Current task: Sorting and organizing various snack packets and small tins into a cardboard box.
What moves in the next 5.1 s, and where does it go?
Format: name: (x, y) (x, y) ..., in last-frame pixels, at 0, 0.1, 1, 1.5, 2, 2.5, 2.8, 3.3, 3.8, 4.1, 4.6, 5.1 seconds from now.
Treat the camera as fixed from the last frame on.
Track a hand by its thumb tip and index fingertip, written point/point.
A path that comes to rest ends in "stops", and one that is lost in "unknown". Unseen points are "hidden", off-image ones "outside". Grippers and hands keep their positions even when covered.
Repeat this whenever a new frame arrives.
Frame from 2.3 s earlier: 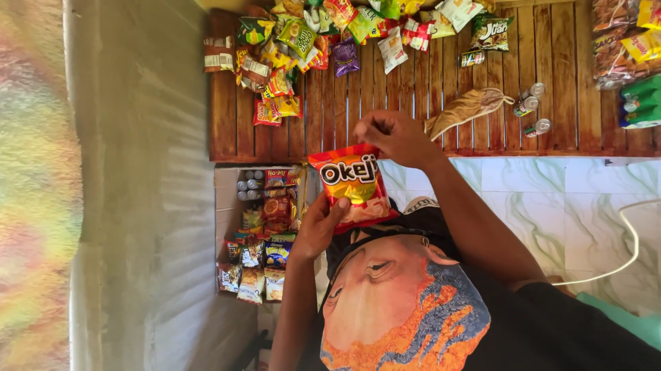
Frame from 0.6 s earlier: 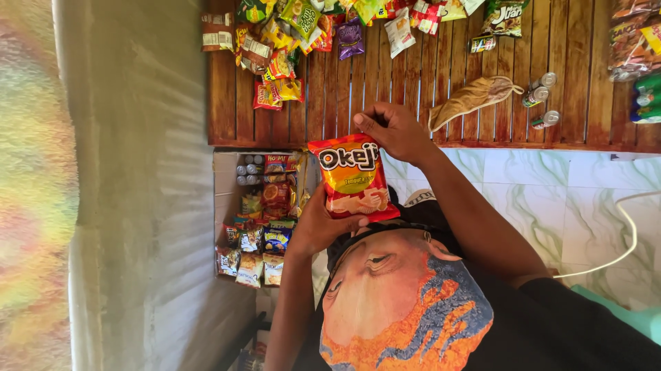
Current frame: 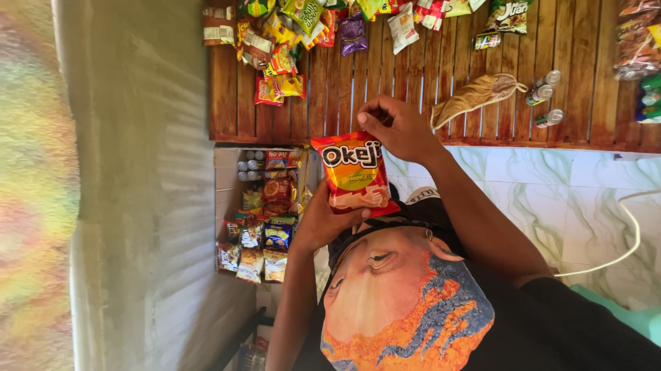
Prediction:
red Okeji snack packet: (353, 174) (355, 179) (364, 172) (353, 164) (352, 175) (333, 160) (332, 149) (335, 148) (345, 188) (330, 182) (335, 194) (329, 192)
left hand: (367, 214)/(353, 178) (369, 214)/(354, 177) (362, 209)/(347, 165) (318, 183)/(323, 172) (307, 177)/(317, 177) (286, 177)/(303, 179) (293, 181)/(306, 176) (314, 185)/(317, 183) (340, 176)/(334, 170) (294, 172)/(300, 172) (299, 175)/(304, 171) (283, 170)/(292, 171)
right hand: (359, 119)/(362, 120) (355, 126)/(357, 120) (352, 124)/(361, 128) (371, 107)/(370, 128) (355, 129)/(361, 129) (359, 131)/(359, 130) (361, 131)/(363, 137) (367, 122)/(375, 121) (352, 162)/(350, 157) (355, 181)/(347, 160) (360, 198)/(348, 177) (355, 173)/(364, 184)

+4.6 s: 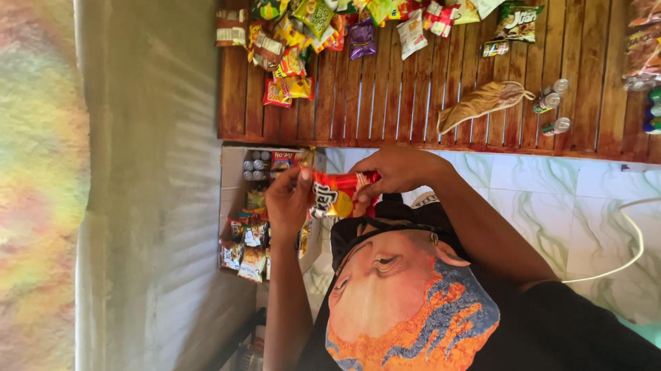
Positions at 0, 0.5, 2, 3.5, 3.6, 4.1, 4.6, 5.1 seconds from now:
red Okeji snack packet: (339, 194) (332, 192) (299, 200) (293, 198) (295, 196) (289, 187) (289, 183) (288, 179)
left hand: (304, 174)/(309, 171) (288, 169)/(297, 170) (262, 181)/(278, 194) (275, 192)/(285, 175) (278, 190)/(285, 176) (277, 191)/(280, 191) (271, 190)/(284, 197) (261, 192)/(274, 191)
right hand: (363, 199)/(352, 178) (359, 174)/(367, 185) (318, 208)/(317, 191) (302, 200)/(305, 184) (301, 200)/(304, 186) (296, 203)/(286, 198) (290, 202)/(285, 205) (292, 201)/(301, 184)

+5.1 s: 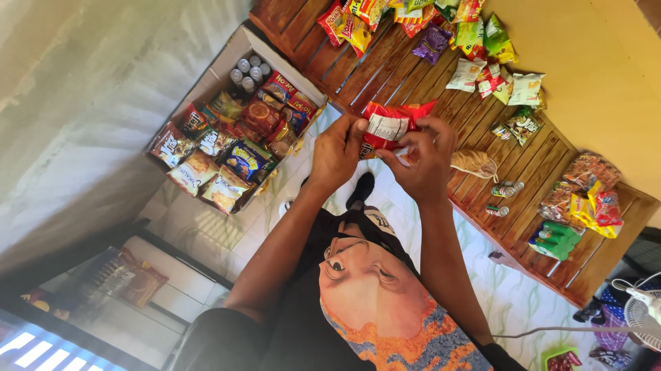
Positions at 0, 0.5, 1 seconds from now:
red Okeji snack packet: (396, 130) (388, 139) (376, 151)
left hand: (364, 121)/(361, 128) (350, 118)/(353, 130) (354, 123)/(346, 133)
right hand: (377, 152)/(404, 145) (403, 147)/(421, 146) (403, 137)/(417, 123)

